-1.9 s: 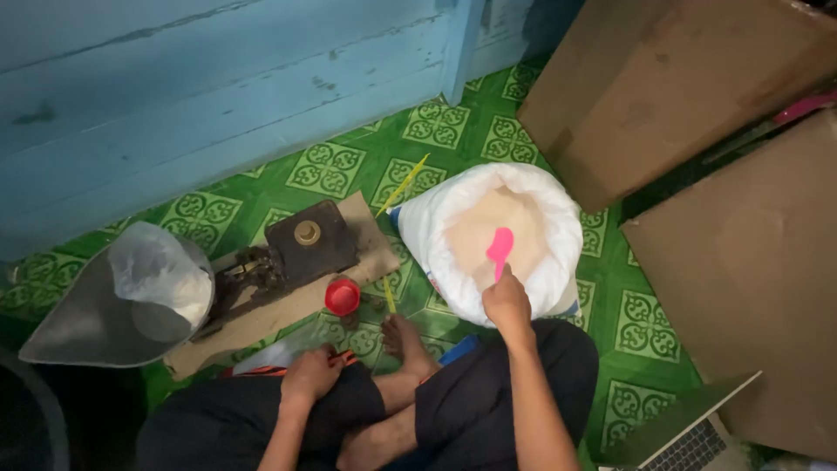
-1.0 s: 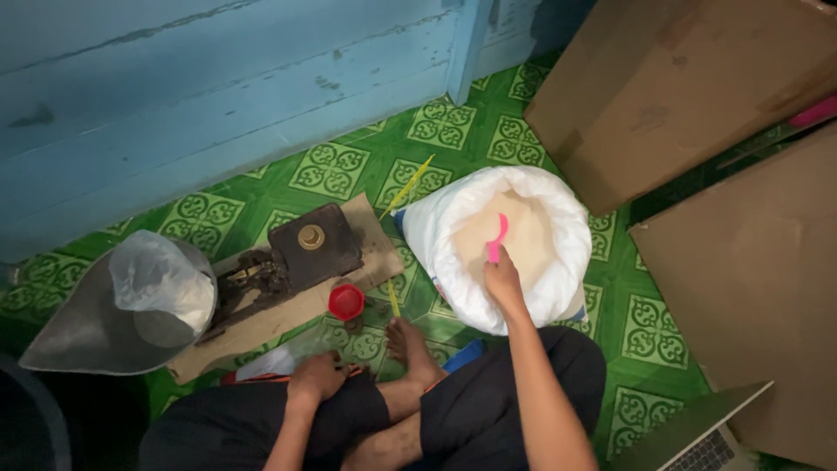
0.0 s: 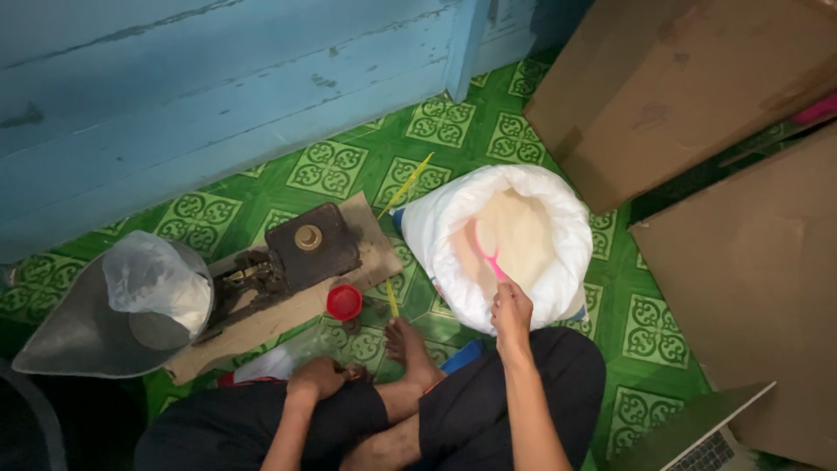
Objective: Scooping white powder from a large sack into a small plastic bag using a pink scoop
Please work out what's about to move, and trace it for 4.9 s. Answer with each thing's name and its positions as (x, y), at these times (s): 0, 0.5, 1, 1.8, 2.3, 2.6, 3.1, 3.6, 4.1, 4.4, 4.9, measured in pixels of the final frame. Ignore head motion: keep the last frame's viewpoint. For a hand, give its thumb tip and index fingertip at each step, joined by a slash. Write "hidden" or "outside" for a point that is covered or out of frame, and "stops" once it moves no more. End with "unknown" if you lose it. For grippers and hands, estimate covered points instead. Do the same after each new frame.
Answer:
pink plastic scoop: (490, 256) (501, 254) (500, 245) (357, 220) (199, 249) (149, 255) (127, 253) (131, 260) (121, 264) (113, 270) (112, 271)
left hand: (355, 372)/(340, 379) (357, 371)/(338, 380) (359, 367)/(346, 376) (361, 368)/(356, 364) (356, 374)/(355, 372) (364, 370)/(363, 370) (375, 367)/(376, 366) (376, 369)/(377, 364) (370, 369)/(371, 364) (363, 372)/(364, 367) (364, 376)/(365, 368)
right hand: (500, 286)/(495, 287) (505, 284)/(511, 270) (516, 282)/(519, 262) (395, 237)/(394, 214) (233, 249)/(226, 226) (179, 251)/(169, 230) (147, 245)/(150, 224) (145, 254)/(159, 227) (131, 258)/(152, 234) (126, 262)/(135, 241) (129, 260)/(129, 246)

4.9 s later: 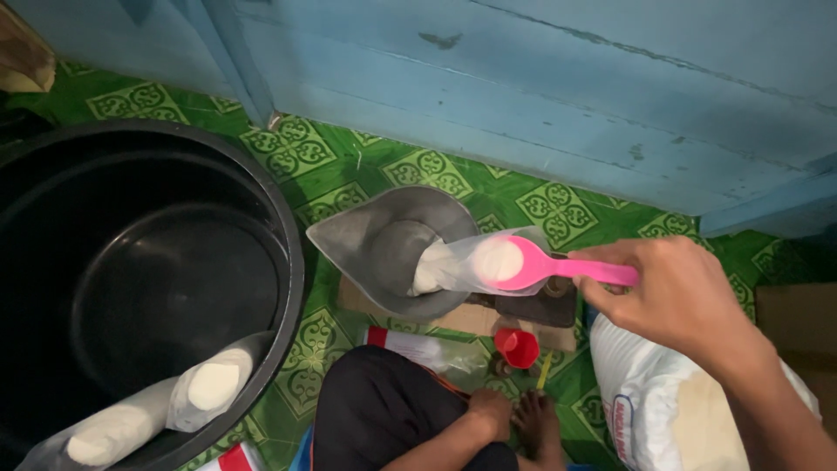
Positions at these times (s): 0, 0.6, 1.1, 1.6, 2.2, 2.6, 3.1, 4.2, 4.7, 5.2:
pink plastic scoop: (544, 267) (529, 272) (524, 271) (514, 271) (500, 267) (486, 265) (492, 266) outside outside hidden
right hand: (594, 282)/(572, 256) (573, 288)/(548, 261) (560, 288)/(545, 265) (553, 288)/(540, 265) (532, 278)/(526, 255) (514, 274)/(516, 270) (505, 278)/(521, 270) outside/(828, 391) outside (722, 455)/(716, 448)

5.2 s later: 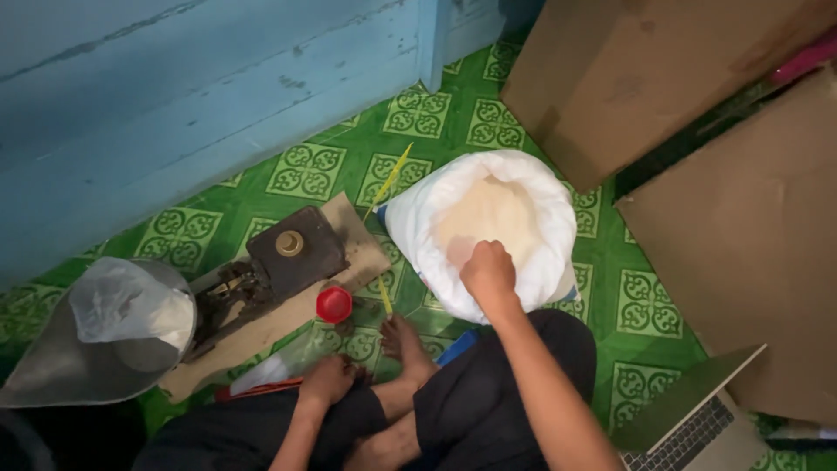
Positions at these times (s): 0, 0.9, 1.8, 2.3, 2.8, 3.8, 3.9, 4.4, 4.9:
pink plastic scoop: hidden hidden (461, 280) (466, 257) stops
small clear plastic bag of white powder: (133, 305) (133, 305) (133, 305) (133, 305) (124, 325) (12, 336) (5, 341) outside (43, 345)
left hand: (355, 368)/(351, 371) (349, 405)/(340, 410) outside outside outside (82, 423)/(28, 384) (66, 412)/(36, 389) outside outside
right hand: (478, 263)/(481, 259) (463, 253)/(469, 240) (449, 249)/(473, 224) (244, 321)/(221, 275) (83, 310)/(70, 319) outside outside outside outside

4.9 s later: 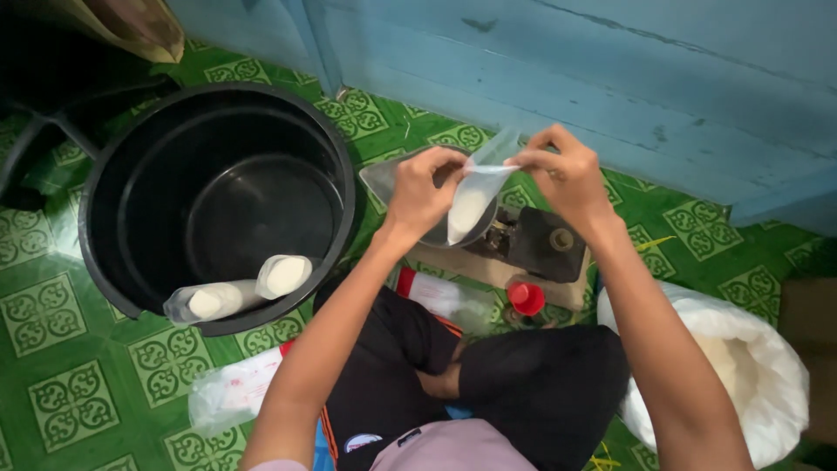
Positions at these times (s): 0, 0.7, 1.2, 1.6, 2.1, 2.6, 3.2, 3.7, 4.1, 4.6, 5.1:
pink plastic scoop: (695, 382) (695, 382) (695, 382) (695, 382) (695, 382) (695, 382) (695, 382) (695, 382) (698, 380) (703, 400) (718, 397)
small clear plastic bag of white powder: (477, 191) (497, 209) (513, 203) (509, 197) (511, 204) (509, 195) (492, 203) stops
left hand: (468, 171)/(469, 163) (480, 209)/(483, 204) (499, 233)/(508, 207) (498, 232)/(496, 221) (510, 228)/(507, 221) (502, 233)/(500, 208) (529, 241)/(526, 163) (494, 359)/(495, 340) (495, 422)/(485, 364) (485, 424)/(479, 363) (483, 424)/(479, 361)
right hand: (522, 157)/(516, 165) (529, 217)/(524, 218) (528, 205)/(544, 184) (536, 175)/(530, 166) (503, 166)/(496, 164) (528, 189)/(524, 179) (528, 191)/(550, 139) (632, 291)/(684, 258) (720, 382)/(713, 373) (718, 417)/(709, 414) (712, 432)/(715, 417)

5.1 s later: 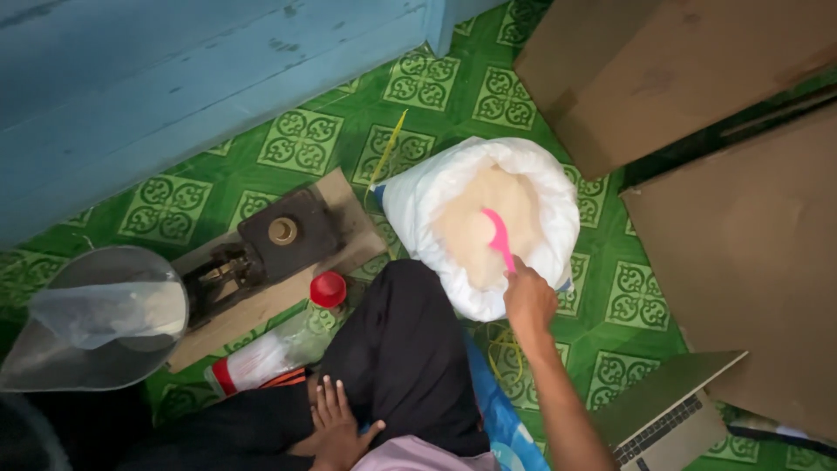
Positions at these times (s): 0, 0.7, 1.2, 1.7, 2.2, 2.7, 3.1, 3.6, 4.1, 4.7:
pink plastic scoop: (500, 241) (500, 237) (493, 241) (503, 235) (498, 229) (334, 256) (103, 352) (27, 360) outside outside
left hand: (385, 421)/(336, 381) (388, 422)/(337, 382) (390, 422)/(337, 383) (388, 422)/(337, 383) (307, 411)/(296, 386) (183, 438)/(155, 438) (160, 448)/(151, 447) (152, 445)/(150, 444) stops
right hand: (513, 275)/(510, 258) (519, 263)/(519, 254) (521, 262)/(510, 259) (520, 262)/(516, 248) (525, 251)/(529, 239) (398, 248)/(396, 226) (164, 324)/(166, 294) (65, 338)/(97, 310) (26, 352)/(61, 320) (13, 355)/(58, 325)

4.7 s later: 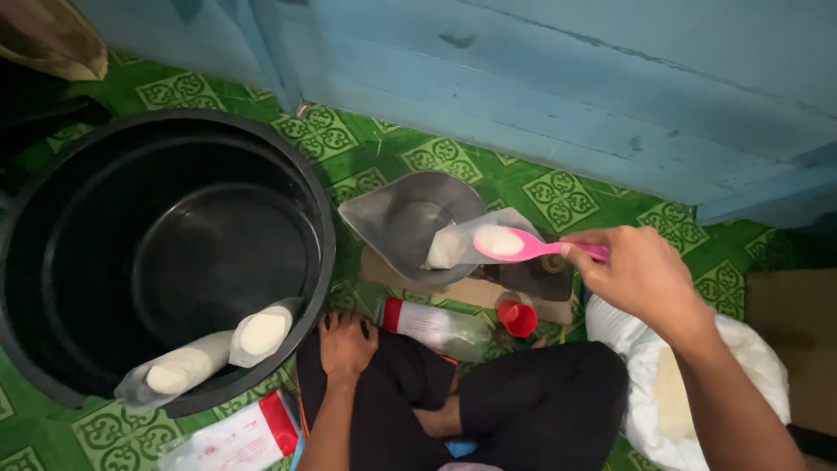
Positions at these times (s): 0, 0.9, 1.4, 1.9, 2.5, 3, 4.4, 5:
pink plastic scoop: (534, 246) (528, 250) (514, 240) (511, 240) (548, 242) (713, 291) (705, 381) (717, 410)
left hand: (367, 324)/(361, 322) (367, 324)/(360, 322) (365, 319)/(360, 322) (368, 319)/(361, 329) (372, 322)/(360, 325) (370, 326)/(361, 321) (359, 320)/(350, 317) (343, 316)/(334, 310)
right hand: (566, 250)/(567, 245) (565, 250)/(560, 247) (542, 250)/(539, 240) (537, 263)/(537, 258) (575, 265)/(575, 249) (750, 321)/(747, 304) (702, 412)/(699, 392) (724, 443)/(720, 436)

